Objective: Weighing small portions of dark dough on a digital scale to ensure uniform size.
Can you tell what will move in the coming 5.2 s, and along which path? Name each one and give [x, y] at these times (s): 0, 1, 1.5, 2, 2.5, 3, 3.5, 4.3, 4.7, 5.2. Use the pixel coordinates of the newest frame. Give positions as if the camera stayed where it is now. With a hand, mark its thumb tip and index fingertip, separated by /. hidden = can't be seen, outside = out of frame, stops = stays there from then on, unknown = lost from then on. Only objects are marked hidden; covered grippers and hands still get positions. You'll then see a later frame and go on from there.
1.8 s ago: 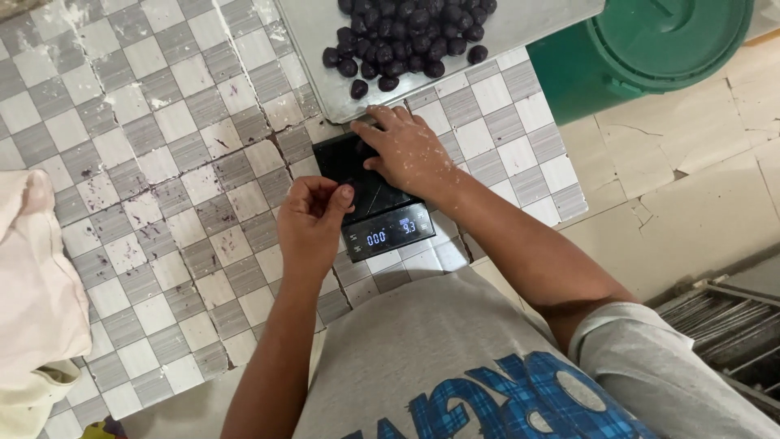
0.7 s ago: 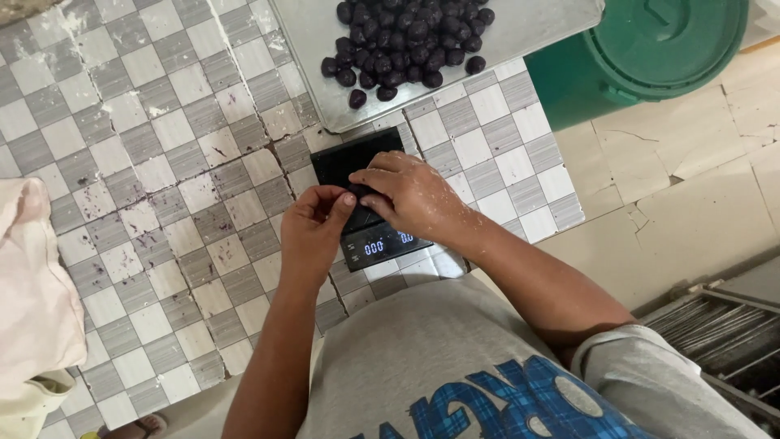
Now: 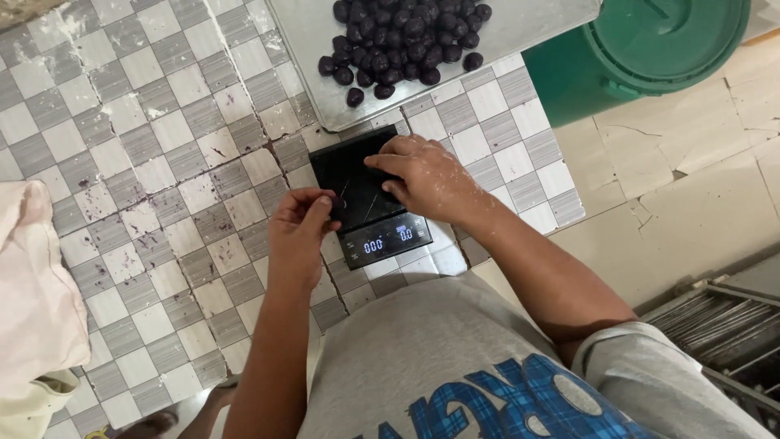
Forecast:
dark purple dough piece: [331, 205] [327, 197] [338, 190] [329, 204] hidden hidden hidden [354, 202] [277, 189] [285, 192]
dark purple dough ball: [388, 178] [419, 123] [433, 98] hidden hidden hidden hidden hidden hidden hidden
dark purple dough ball: hidden hidden hidden hidden [400, 74] [364, 176] [448, 97] [406, 130] [357, 174] [357, 174]
left hand: [327, 198]/[325, 194] [308, 197]/[320, 192] [334, 201]/[333, 195] [351, 190]/[335, 193] [328, 187]/[323, 172] [360, 185]/[350, 180] [361, 203]/[342, 184] [357, 209]/[349, 196] [284, 197]/[271, 170] [291, 200]/[271, 198]
right hand: [382, 187]/[370, 166] [378, 185]/[369, 158] [429, 108]/[430, 86] [411, 38]/[407, 17] [399, 82]/[396, 65] [352, 194]/[345, 170] [436, 99]/[434, 84] [392, 148]/[387, 125] [386, 153]/[372, 125] [386, 154]/[372, 129]

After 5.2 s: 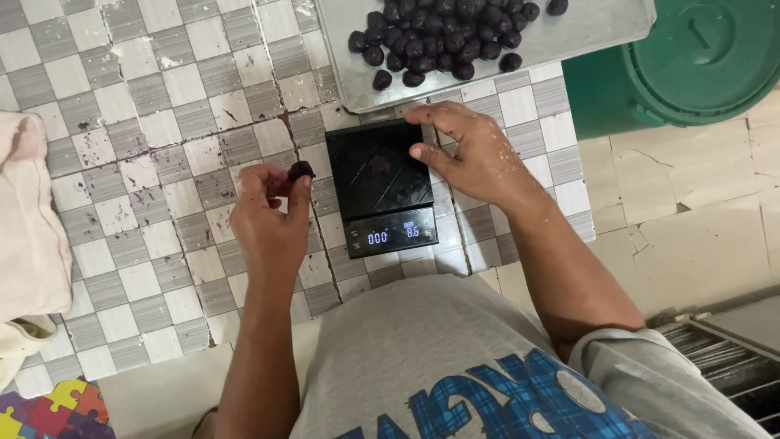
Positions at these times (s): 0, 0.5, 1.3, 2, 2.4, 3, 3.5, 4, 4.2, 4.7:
dark purple dough piece: [300, 172] [302, 173] [345, 192] [313, 176] [312, 171] [315, 173] [336, 186] [346, 190] [325, 187] [322, 181]
dark purple dough ball: [379, 163] [379, 163] [371, 181] [386, 166] [382, 167] [374, 169] [367, 170] [371, 179] [380, 172] [385, 169]
left hand: [305, 182]/[285, 176] [307, 181]/[302, 162] [353, 197]/[350, 182] [321, 178]/[314, 160] [324, 176]/[313, 157] [327, 178]/[319, 160] [336, 187]/[333, 166] [342, 193]/[334, 169] [328, 188]/[320, 165] [320, 182]/[319, 163]
right hand: [414, 150]/[403, 121] [380, 173]/[371, 149] [368, 178]/[361, 164] [397, 160]/[391, 144] [376, 175]/[373, 154] [373, 182]/[371, 157] [361, 179]/[355, 154] [366, 186]/[359, 150] [380, 172]/[374, 159] [392, 161]/[386, 148]

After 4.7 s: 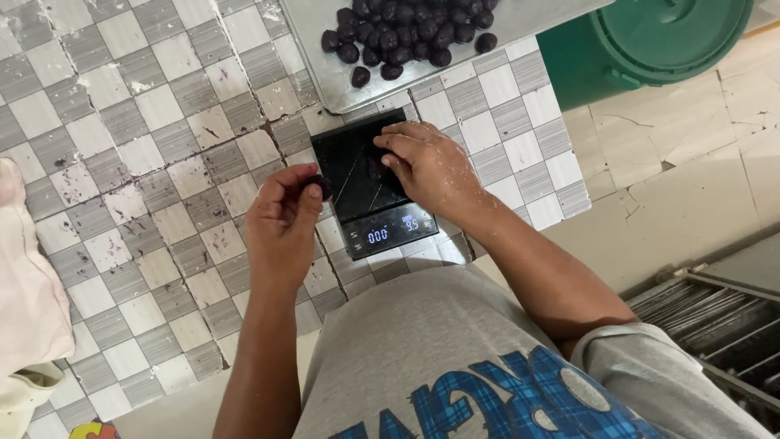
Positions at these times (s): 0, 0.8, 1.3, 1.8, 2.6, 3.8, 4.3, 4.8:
dark purple dough piece: [317, 187] [352, 164] hidden hidden hidden [296, 211] [304, 199] [326, 207]
dark purple dough ball: [378, 166] [396, 151] [408, 152] [422, 154] hidden hidden hidden hidden
left hand: [315, 188]/[312, 169] [335, 193]/[335, 164] [307, 135]/[420, 103] [321, 171]/[382, 102] [363, 175]/[366, 151] [287, 189]/[291, 174] [304, 177]/[308, 165] [350, 195]/[348, 190]
right hand: [383, 158]/[376, 145] [390, 163]/[386, 148] [343, 189]/[378, 88] [469, 119]/[411, 104] outside [425, 173]/[417, 140] [401, 182]/[395, 146] [376, 195]/[375, 173]

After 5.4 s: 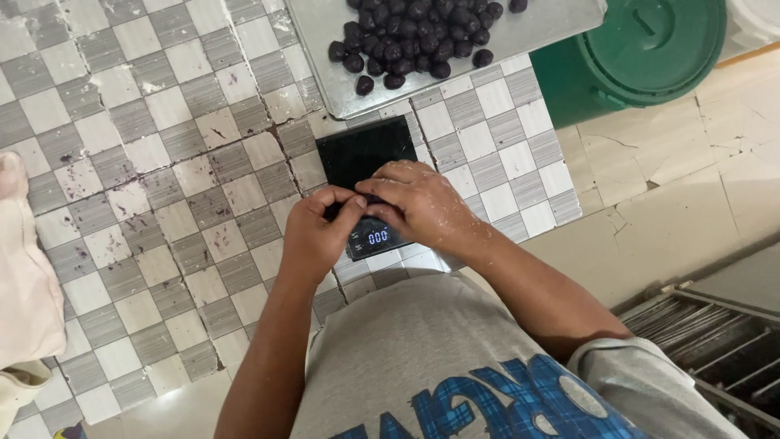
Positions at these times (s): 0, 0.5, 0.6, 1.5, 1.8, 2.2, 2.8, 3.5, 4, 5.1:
dark purple dough piece: [335, 210] [302, 215] [299, 215] [292, 189] [311, 190] [308, 188] [301, 182] [318, 184] [314, 189] [312, 202]
dark purple dough ball: [370, 200] [382, 171] [382, 171] hidden hidden hidden hidden hidden hidden hidden
dark purple dough ball: hidden hidden hidden hidden hidden hidden [380, 75] [367, 165] [367, 165] [358, 189]
left hand: [361, 197]/[363, 201] [302, 209]/[304, 195] [298, 207]/[299, 193] [311, 187]/[303, 175] [306, 186]/[311, 175] [303, 184]/[304, 174] [298, 183]/[301, 171] [314, 184]/[319, 170] [317, 191]/[316, 175] [327, 194]/[332, 194]
right hand: [366, 208]/[360, 188] [388, 186]/[379, 153] [391, 183]/[383, 152] [378, 195]/[360, 169] [370, 194]/[356, 162] [435, 81]/[431, 61] [369, 85]/[374, 63] [409, 170]/[405, 139] [382, 184]/[378, 147] [354, 200]/[350, 181]

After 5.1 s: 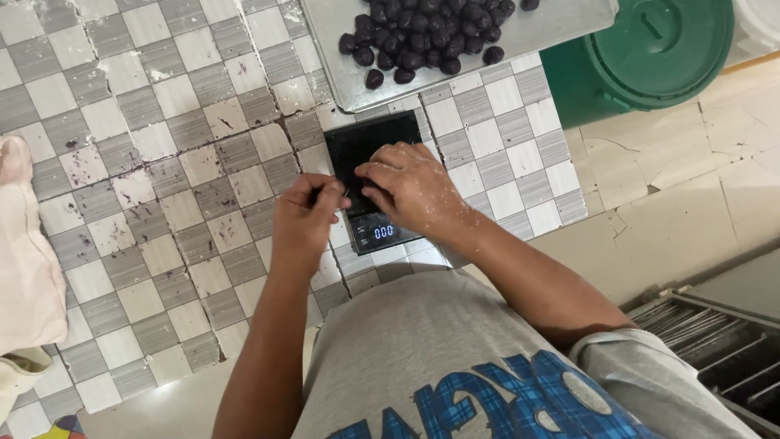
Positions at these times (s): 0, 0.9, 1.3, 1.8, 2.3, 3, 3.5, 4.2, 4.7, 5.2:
dark purple dough piece: [319, 195] [320, 189] [335, 194] [354, 192] [375, 160] [375, 160] [375, 160] [301, 185] [76, 234] [230, 127]
dark purple dough ball: [367, 183] [376, 171] [374, 170] [391, 163] [452, 129] [470, 118] [477, 63] hidden hidden hidden
left hand: [336, 187]/[341, 187] [302, 181]/[321, 186] [333, 201]/[328, 178] [348, 191]/[348, 183] [354, 182]/[355, 168] [353, 180]/[350, 177] [360, 169]/[356, 163] [306, 196]/[296, 179] [79, 242]/[61, 240] [231, 141]/[219, 130]
right hand: [363, 194]/[359, 175] [396, 175]/[394, 145] [379, 186]/[373, 154] [390, 174]/[387, 158] [448, 138]/[446, 120] [470, 124]/[463, 110] [478, 68]/[472, 50] [463, 84]/[463, 41] [424, 156]/[419, 123] [409, 199]/[403, 171]

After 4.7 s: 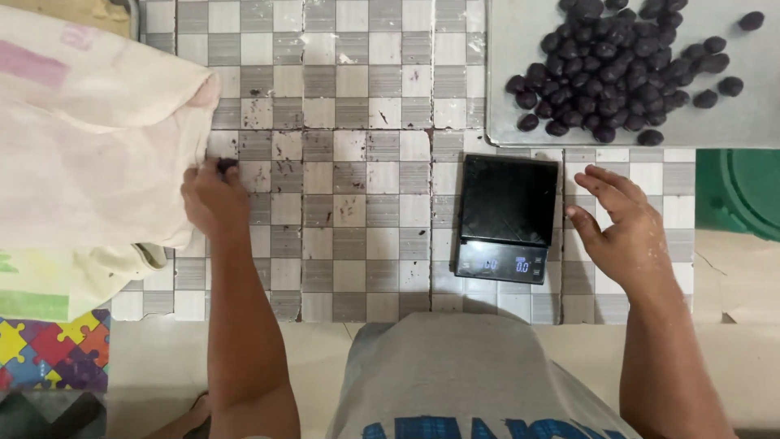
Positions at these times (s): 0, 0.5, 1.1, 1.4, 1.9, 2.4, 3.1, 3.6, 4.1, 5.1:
dark purple dough piece: [227, 167] [382, 121] [419, 236] [435, 278] [499, 208] [499, 208] [484, 223] [472, 236] [428, 237] [456, 235]
left hand: [228, 175]/[216, 168] [381, 134]/[378, 122] [411, 243]/[414, 229] [433, 283]/[439, 273] [490, 207]/[492, 196] [455, 255]/[449, 245] [495, 220]/[494, 199] [481, 253]/[476, 216] [437, 250]/[436, 220] [458, 221]/[462, 234]
right hand: [571, 210]/[578, 178] [534, 243]/[540, 216] [545, 302]/[557, 276] [542, 299]/[550, 270] [606, 273]/[607, 243] [651, 217]/[650, 193] [596, 128]/[597, 103] [559, 82]/[577, 60] [556, 185]/[553, 157] [504, 201]/[503, 186]

